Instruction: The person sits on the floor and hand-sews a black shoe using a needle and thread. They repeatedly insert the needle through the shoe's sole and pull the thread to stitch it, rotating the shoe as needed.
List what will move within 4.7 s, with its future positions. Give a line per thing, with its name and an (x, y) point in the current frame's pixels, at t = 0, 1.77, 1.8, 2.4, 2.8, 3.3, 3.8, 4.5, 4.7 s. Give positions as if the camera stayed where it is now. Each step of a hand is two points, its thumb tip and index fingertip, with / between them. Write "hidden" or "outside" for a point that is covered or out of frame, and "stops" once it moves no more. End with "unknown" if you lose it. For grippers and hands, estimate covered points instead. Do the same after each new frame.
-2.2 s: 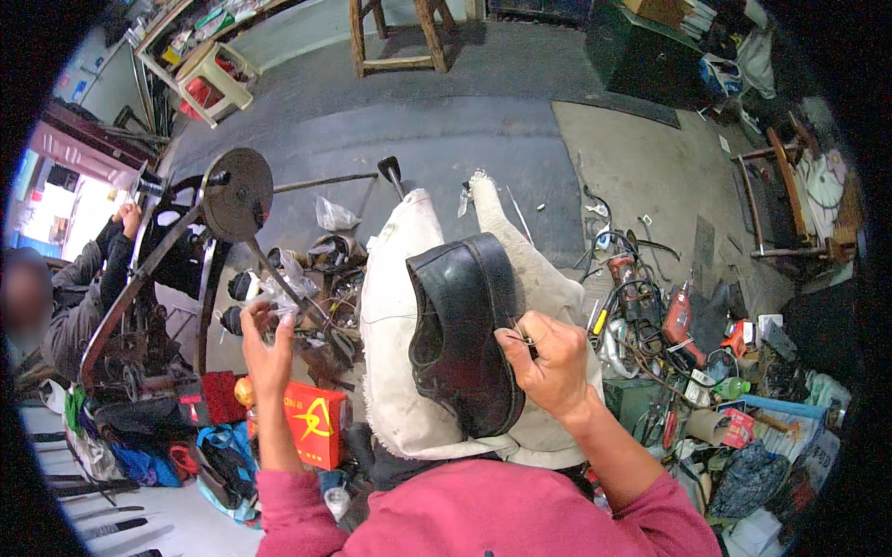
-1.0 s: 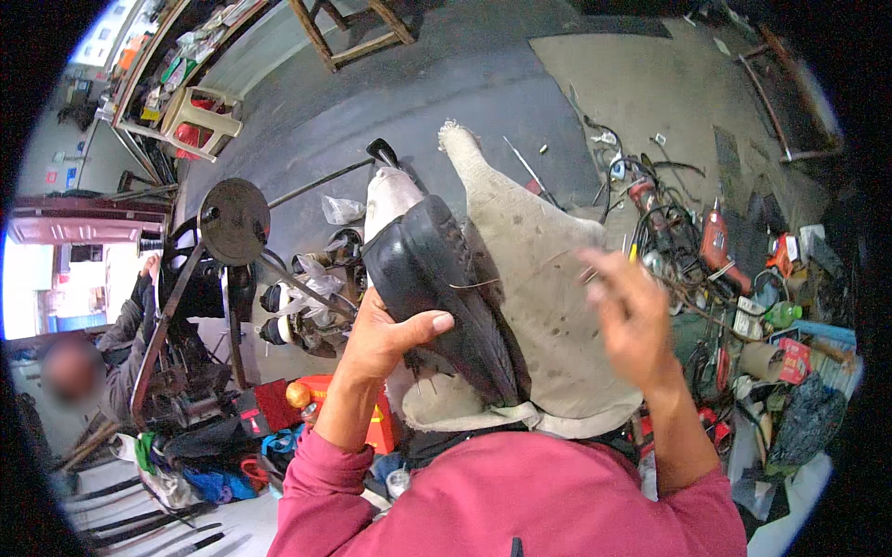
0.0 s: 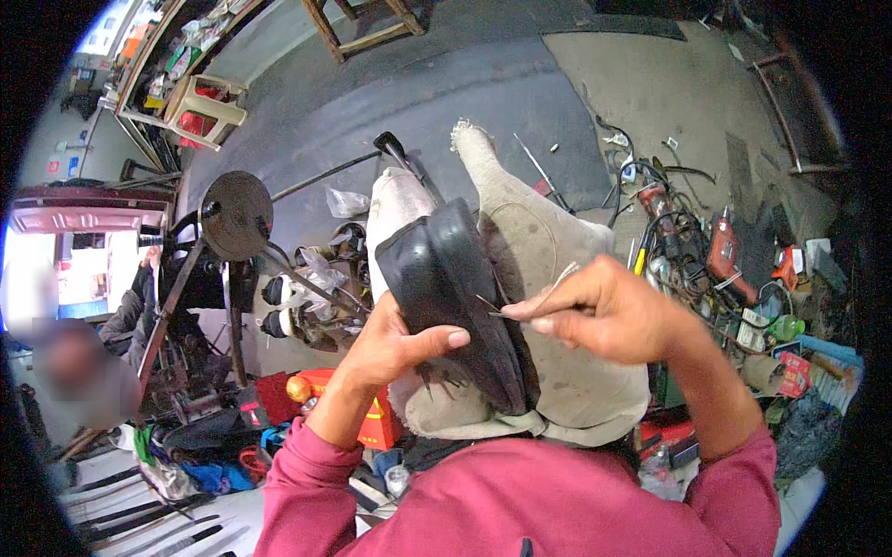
black leather shoe: (452, 299) (479, 281) (481, 279) (495, 274) (496, 273) (486, 276) (479, 274) (483, 316) (484, 317)
metal stitching awl needle: (510, 315) hidden hidden hidden hidden hidden hidden hidden (609, 324)
thin beige thread: (552, 251) hidden hidden hidden hidden hidden hidden hidden (524, 307)
left hand: (469, 336)/(469, 285) (405, 306)/(390, 297) (397, 306)/(380, 299) (479, 296)/(485, 275) (495, 309)/(490, 283) (487, 297)/(478, 302) (485, 293)/(469, 305) (467, 287)/(486, 299) (460, 289)/(476, 300)
right hand: (548, 332)/(518, 319) (539, 304)/(541, 306) (540, 305)/(539, 305) (542, 308)/(546, 313) (527, 309)/(535, 312) (519, 312)/(540, 310) (546, 281)/(578, 277) (648, 320)/(608, 317) (585, 348)/(595, 333)

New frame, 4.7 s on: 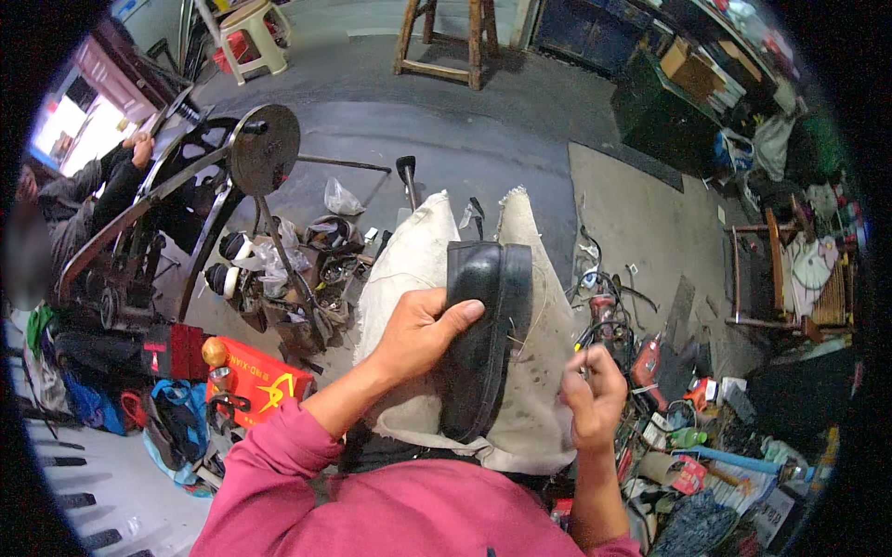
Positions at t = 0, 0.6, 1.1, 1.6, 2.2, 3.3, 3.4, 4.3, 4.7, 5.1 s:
black leather shoe: (485, 338) (462, 326) (482, 307) (485, 333) (488, 326) (472, 329) (471, 329) (469, 336) (464, 333) (460, 329)
metal stitching awl needle: (583, 369) (529, 338) (518, 368) (546, 366) (639, 393) (550, 360) (547, 363) (532, 353) (533, 358) (549, 347)
thin beige thread: (521, 340) (417, 284) (524, 323) (528, 327) (574, 343) (530, 324) (529, 325) (558, 318) (414, 275) (384, 277)
left hand: (479, 308)/(479, 323) (320, 203)/(329, 249) (489, 352)/(495, 342) (484, 323)/(480, 318) (492, 335)/(474, 321) (499, 319)/(494, 306) (496, 322)/(490, 308) (454, 293)/(461, 282) (335, 202)/(353, 204) (324, 193)/(334, 195)
right hand: (561, 382)/(568, 375) (477, 353)/(517, 340) (506, 377)/(514, 355) (537, 378)/(534, 361) (636, 400)/(619, 408) (517, 368)/(520, 360) (517, 366)/(519, 365) (509, 347)/(507, 365) (506, 349)/(508, 370) (513, 343)/(515, 346)

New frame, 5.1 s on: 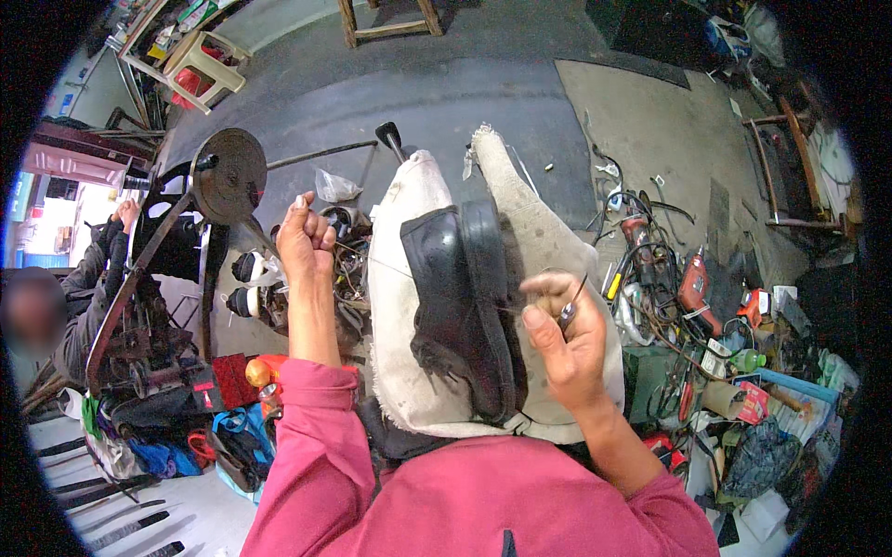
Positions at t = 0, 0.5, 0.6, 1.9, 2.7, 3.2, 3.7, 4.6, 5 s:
black leather shoe: (460, 309) (460, 305) (458, 305) (474, 310) (450, 306) (467, 304) (489, 280) (480, 317) (480, 321)
metal stitching awl needle: (567, 309) (534, 320) (532, 321) (554, 319) (521, 376) (532, 335) hidden hidden (541, 329)
thin beige thread: (383, 262) (382, 269) (380, 271) (527, 328) (577, 300) (577, 300) (577, 300) (441, 309) (390, 312)
left hand: (298, 197)/(310, 194) (294, 205)/(305, 204) (292, 208)/(302, 206) (492, 344)/(489, 306) (458, 351)/(452, 298) (484, 349)/(489, 316) (504, 349)/(491, 333) (452, 326)/(453, 300) (371, 306)/(362, 303)
right hand: (523, 313)/(529, 314) (475, 327)/(520, 337) (475, 323)/(517, 337) (524, 323)/(529, 330) (524, 391)/(512, 347) (567, 357)/(535, 337) (542, 336)/(518, 320) (558, 330)/(545, 315) (546, 337)/(531, 328)

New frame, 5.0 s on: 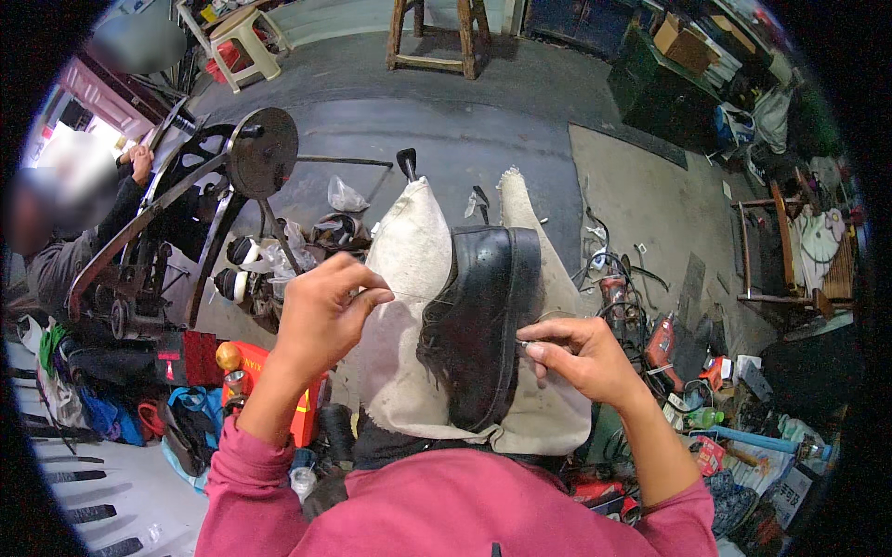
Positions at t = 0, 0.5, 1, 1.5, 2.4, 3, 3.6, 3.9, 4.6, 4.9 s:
black leather shoe: (481, 327) (487, 332) (490, 310) (495, 314) (490, 315) (486, 325) (491, 286) (480, 305) (489, 319) (502, 299)
left hand: (384, 298)/(376, 293) (475, 296)/(458, 302) (483, 341)/(452, 336) (493, 329)/(457, 338) (498, 327)/(468, 340) (492, 309)/(491, 317) (460, 317)/(432, 300) (371, 252)/(391, 292) (461, 283)/(460, 278) (530, 321)/(508, 274)
right hand: (534, 351)/(520, 343) (540, 346)/(531, 334) (522, 339)/(516, 332) (527, 340)/(526, 337) (529, 337)/(539, 328) (534, 348)/(518, 320) (497, 347)/(524, 353) (494, 346)/(522, 350) (519, 341)/(531, 335) (512, 361)/(518, 366)

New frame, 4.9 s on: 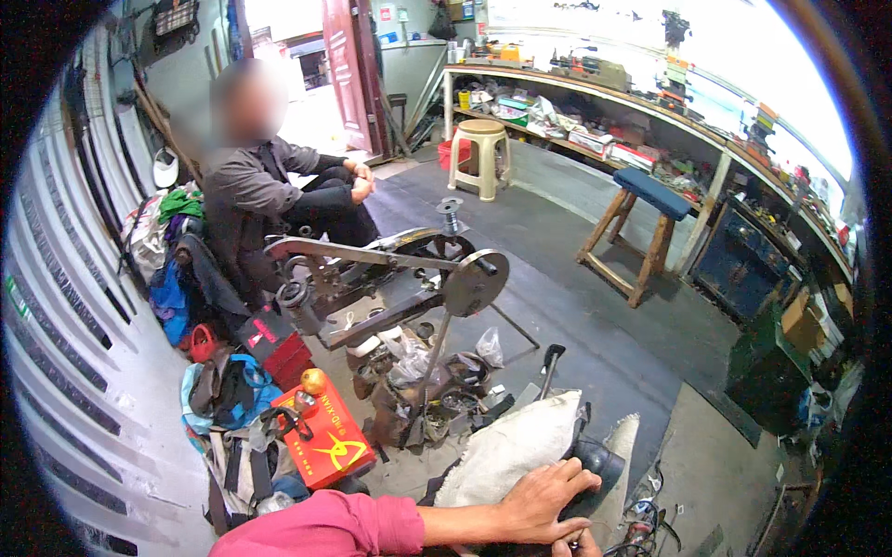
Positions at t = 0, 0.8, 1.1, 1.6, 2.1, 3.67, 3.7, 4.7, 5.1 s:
black leather shoe: (578, 494) (588, 477) (580, 483) (561, 493) (557, 503) (547, 483) (546, 483) (551, 507) (568, 499)
metal stitching awl needle: hidden hidden hidden hidden (596, 540) (550, 524) (550, 523) (570, 536) (580, 539)
thin beige thread: hidden hidden hidden (601, 521) (563, 490) (499, 429) (498, 429) hidden hidden
left hand: (585, 517)/(594, 481) (574, 532)/(590, 512) (569, 540)/(577, 529) (561, 516)/(573, 511) (549, 490)/(548, 493) (469, 331)/(474, 342) (469, 332)/(474, 343) (490, 409)/(488, 393) (557, 513)/(537, 508)
right hand: (557, 537)/(556, 542) (585, 542)/(602, 519) (581, 542)/(594, 524) (657, 554)/outside (573, 541)/(585, 529) (532, 511)/(542, 528) (532, 511)/(542, 528) (554, 522)/(555, 543) (566, 522)/(562, 543)

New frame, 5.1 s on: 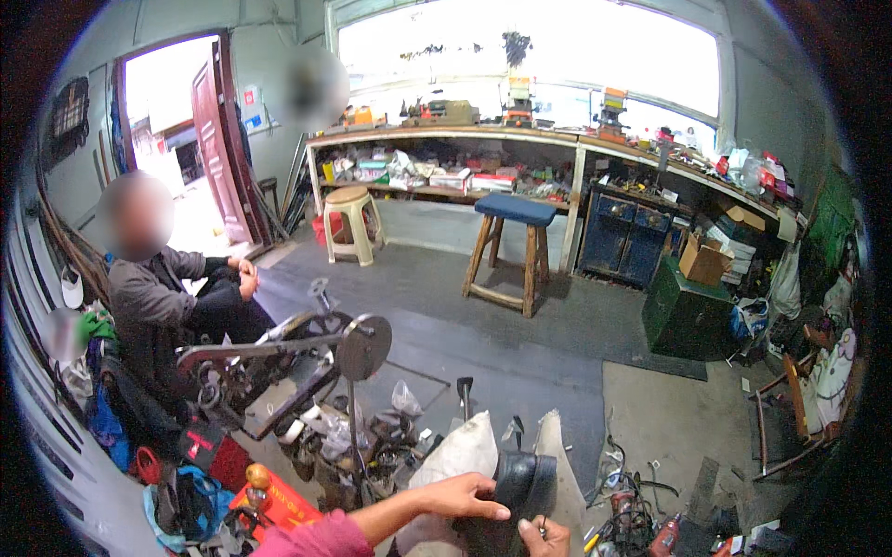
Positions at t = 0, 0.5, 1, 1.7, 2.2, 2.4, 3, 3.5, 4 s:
black leather shoe: (513, 501) (520, 502) (525, 490) (507, 484) (511, 501) (521, 512) (511, 519) (511, 521) (492, 514)
metal stitching awl needle: (542, 529) (543, 529) hidden hidden (539, 531) (549, 542) (548, 532) (554, 532) (619, 514)
left hand: (509, 516)/(492, 518) (512, 541)/(504, 530) (514, 549)/(514, 543) (496, 550)/(498, 542) (510, 538)/(510, 518) (516, 542)/(513, 525) (516, 530)/(512, 520) (512, 534)/(499, 530) (496, 529)/(497, 521)
right hand: (519, 520)/(527, 538) (524, 521)/(525, 539) (532, 533)/(529, 543) (517, 533)/(515, 542) (519, 530)/(519, 542) (527, 537)/(527, 549) (530, 529)/(529, 540) (538, 532)/(542, 542) (605, 510)/(604, 506)

